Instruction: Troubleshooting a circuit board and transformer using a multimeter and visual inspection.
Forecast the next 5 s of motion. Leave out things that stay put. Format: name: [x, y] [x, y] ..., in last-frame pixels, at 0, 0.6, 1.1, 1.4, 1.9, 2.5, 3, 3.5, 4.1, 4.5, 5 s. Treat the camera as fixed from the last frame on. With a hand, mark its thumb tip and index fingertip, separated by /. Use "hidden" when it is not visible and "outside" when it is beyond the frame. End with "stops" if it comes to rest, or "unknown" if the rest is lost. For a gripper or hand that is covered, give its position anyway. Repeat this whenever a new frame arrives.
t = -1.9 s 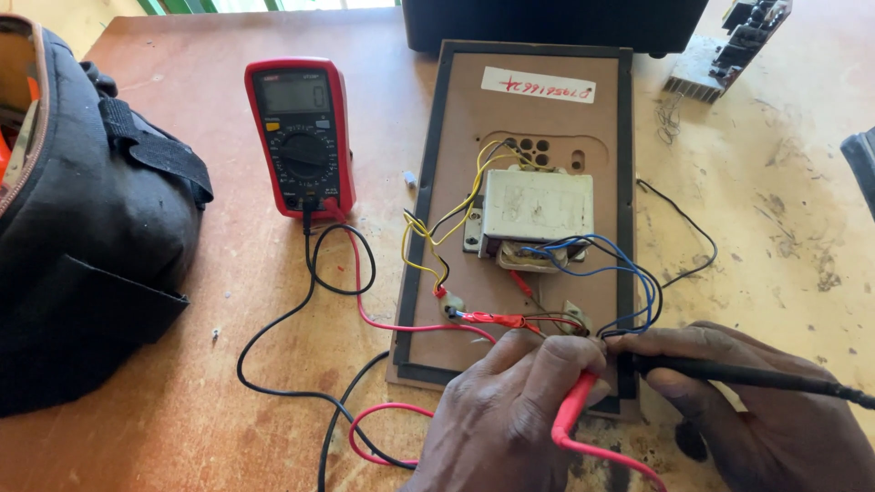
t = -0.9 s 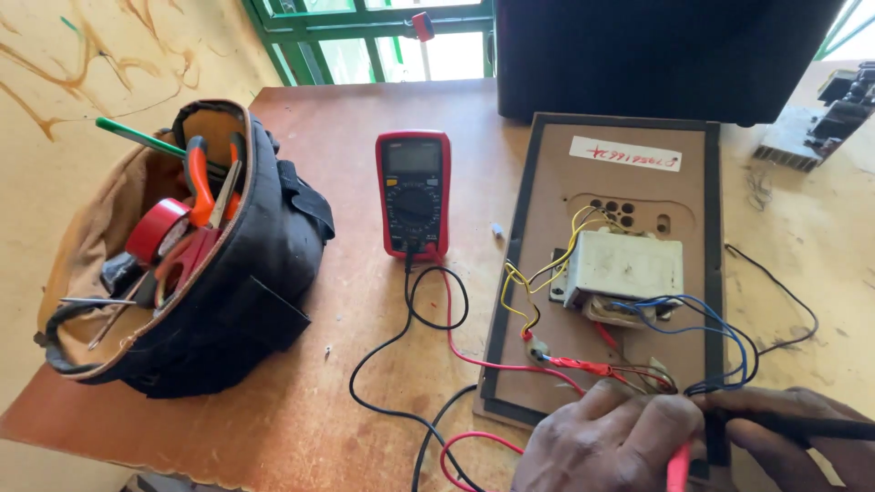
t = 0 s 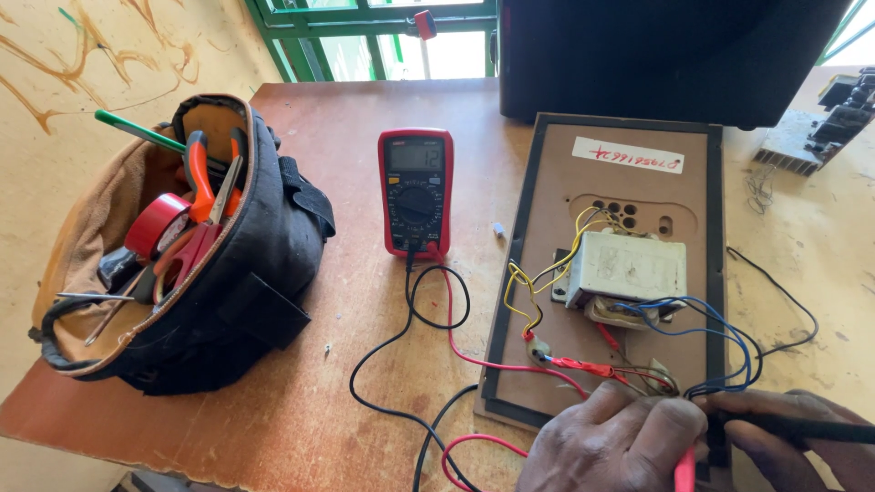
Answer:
red multimeter probe: [685, 470] [689, 470] [692, 471] [689, 471] [667, 469] [669, 473] [674, 471] [679, 464] [683, 465] [684, 460] [686, 458]
black multimeter probe: [796, 428] [790, 450] [789, 458] [786, 458] [819, 451] [821, 452] [800, 448] stops
left hand: [703, 435]/[693, 422] [702, 443]/[695, 423] [713, 445]/[695, 426] [702, 438]/[694, 425] [703, 445]/[693, 430] [702, 450]/[693, 433] [710, 459]/[689, 436] [696, 442]/[682, 435] [698, 448]/[685, 433] [706, 447]/[686, 435] [710, 439]/[687, 436]
right hand: [732, 426]/[711, 398] [729, 442]/[707, 402] [720, 453]/[708, 403] [718, 454]/[704, 402] [740, 442]/[709, 396] [737, 439]/[707, 397] [733, 439]/[708, 400] [735, 450]/[704, 414] [741, 450]/[708, 413] [736, 446]/[707, 415] [736, 441]/[709, 410]

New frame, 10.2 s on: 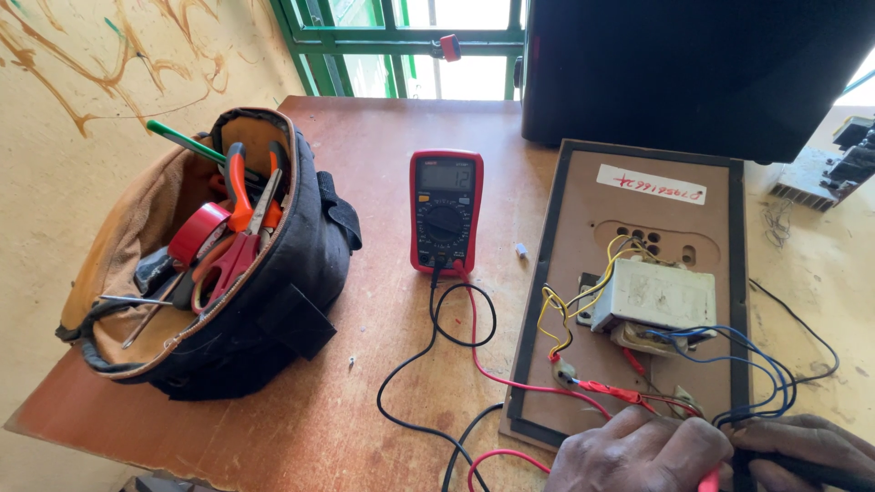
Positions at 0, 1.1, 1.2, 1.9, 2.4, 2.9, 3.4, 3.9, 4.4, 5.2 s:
black multimeter probe: [801, 470] [804, 470] [804, 470] [806, 470] [804, 470] [803, 469] [805, 468] [805, 468] [806, 467] [864, 471]
right hand: [757, 470]/[732, 432] [759, 473]/[730, 433] [758, 471]/[730, 432] [755, 469]/[730, 431] [757, 470]/[733, 432] [754, 471]/[730, 432] [751, 465]/[730, 430] [753, 464]/[732, 428] [757, 469]/[731, 429] [777, 458]/[742, 428]

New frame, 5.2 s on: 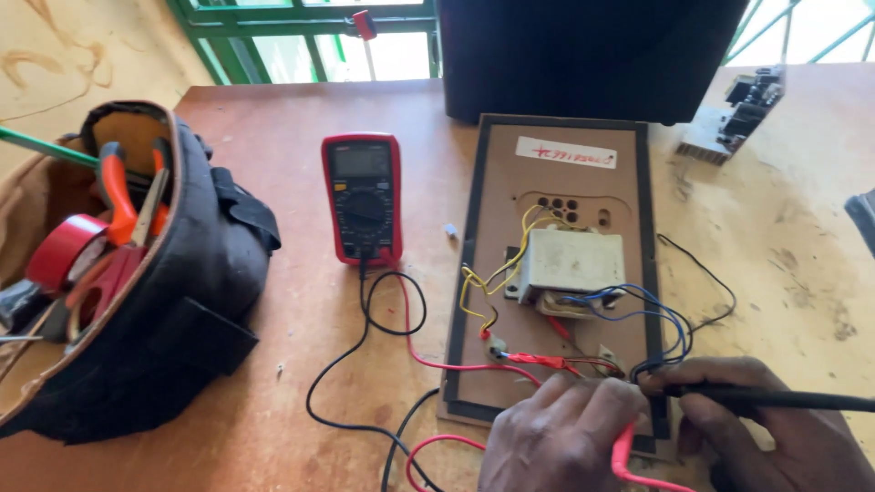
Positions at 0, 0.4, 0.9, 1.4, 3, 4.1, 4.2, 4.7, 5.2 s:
red multimeter probe: [625, 441] [623, 442] [629, 445] [630, 442] hidden [388, 347] [398, 346] [367, 372] [423, 330]
black multimeter probe: [760, 398] [748, 413] [729, 407] [732, 406] hidden [530, 386] [576, 411] [560, 396] [555, 367]
blue and black transformer wires with white connector: [673, 317] [672, 319] [681, 317] [683, 315] [563, 406] stops
left hand: [649, 423]/[632, 414] [646, 427]/[630, 415] [647, 430]/[631, 410] [651, 429]/[632, 410] [640, 443]/[631, 446] [414, 362]/[415, 354] [420, 363]/[422, 353] [381, 353]/[400, 341] [429, 344]/[429, 328]
right hand: [691, 398]/[662, 375] [681, 413]/[659, 378] stops

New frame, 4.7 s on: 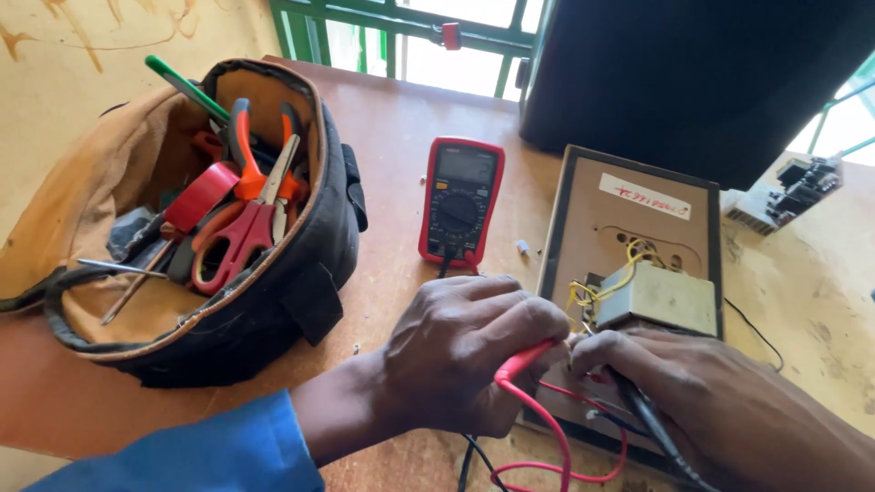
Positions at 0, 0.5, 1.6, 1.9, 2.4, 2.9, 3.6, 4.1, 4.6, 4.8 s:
red multimeter probe: [526, 358] [527, 330] [535, 343] [533, 340] [534, 333] [531, 328] [532, 327] [535, 330] stops
black multimeter probe: [645, 413] [626, 386] [593, 385] [596, 393] [591, 394] [585, 388] [637, 366] [637, 368] stops
left hand: [554, 342]/[556, 334] [530, 343]/[536, 328] [537, 350]/[541, 336] [546, 353]/[539, 338] [543, 348]/[539, 334] [545, 339]/[537, 327] [540, 337]/[537, 322] [544, 340]/[537, 324] [544, 346]/[542, 335] [543, 346]/[542, 335]
right hand: [604, 407]/[575, 378] [600, 411]/[573, 341] [602, 375]/[576, 339] [612, 374]/[586, 336] [598, 384]/[579, 341] [585, 376]/[557, 320] [594, 365]/[590, 339] [589, 356]/[587, 336] [597, 374]/[593, 339] [599, 377]/[594, 339]

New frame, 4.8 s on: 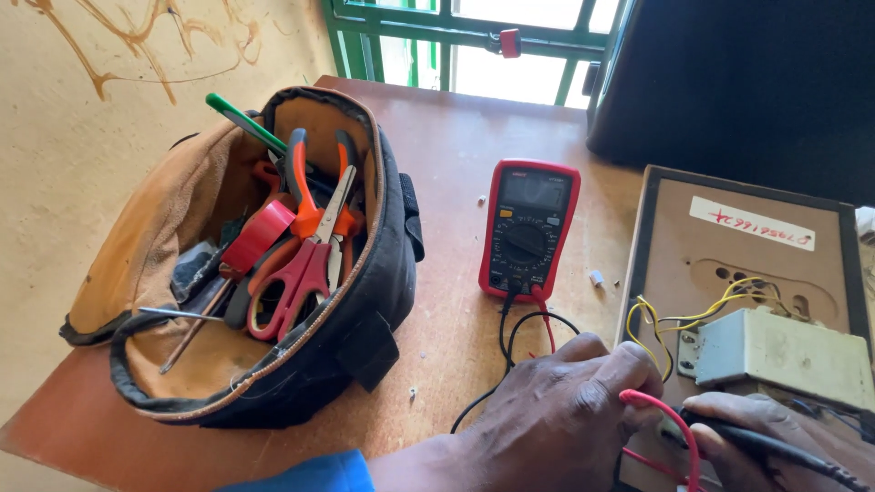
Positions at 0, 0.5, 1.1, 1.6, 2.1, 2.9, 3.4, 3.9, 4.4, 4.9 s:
red multimeter probe: [636, 398] [637, 399] [634, 398] [634, 397] [634, 397] [631, 400] [648, 431] [556, 339] [421, 176] [419, 22]
black multimeter probe: [753, 440] [754, 440] [754, 440] [753, 440] [754, 439] [747, 443] [686, 483] [579, 409] [456, 227] [430, 11]
left hand: [645, 412]/[642, 397] [642, 414]/[642, 398] [627, 418]/[644, 396] [637, 412]/[643, 397] [624, 420]/[645, 395] [630, 419]/[648, 397] [682, 472]/[660, 451] [590, 361]/[592, 366] [458, 203]/[437, 183] [410, 48]/[421, 18]
right hand: [704, 439]/[695, 391] [699, 436]/[691, 394] [699, 435]/[693, 390] [702, 440]/[691, 393] [697, 429]/[685, 392] [690, 424]/[681, 399] outside outside outside/[868, 356] outside/[842, 423]

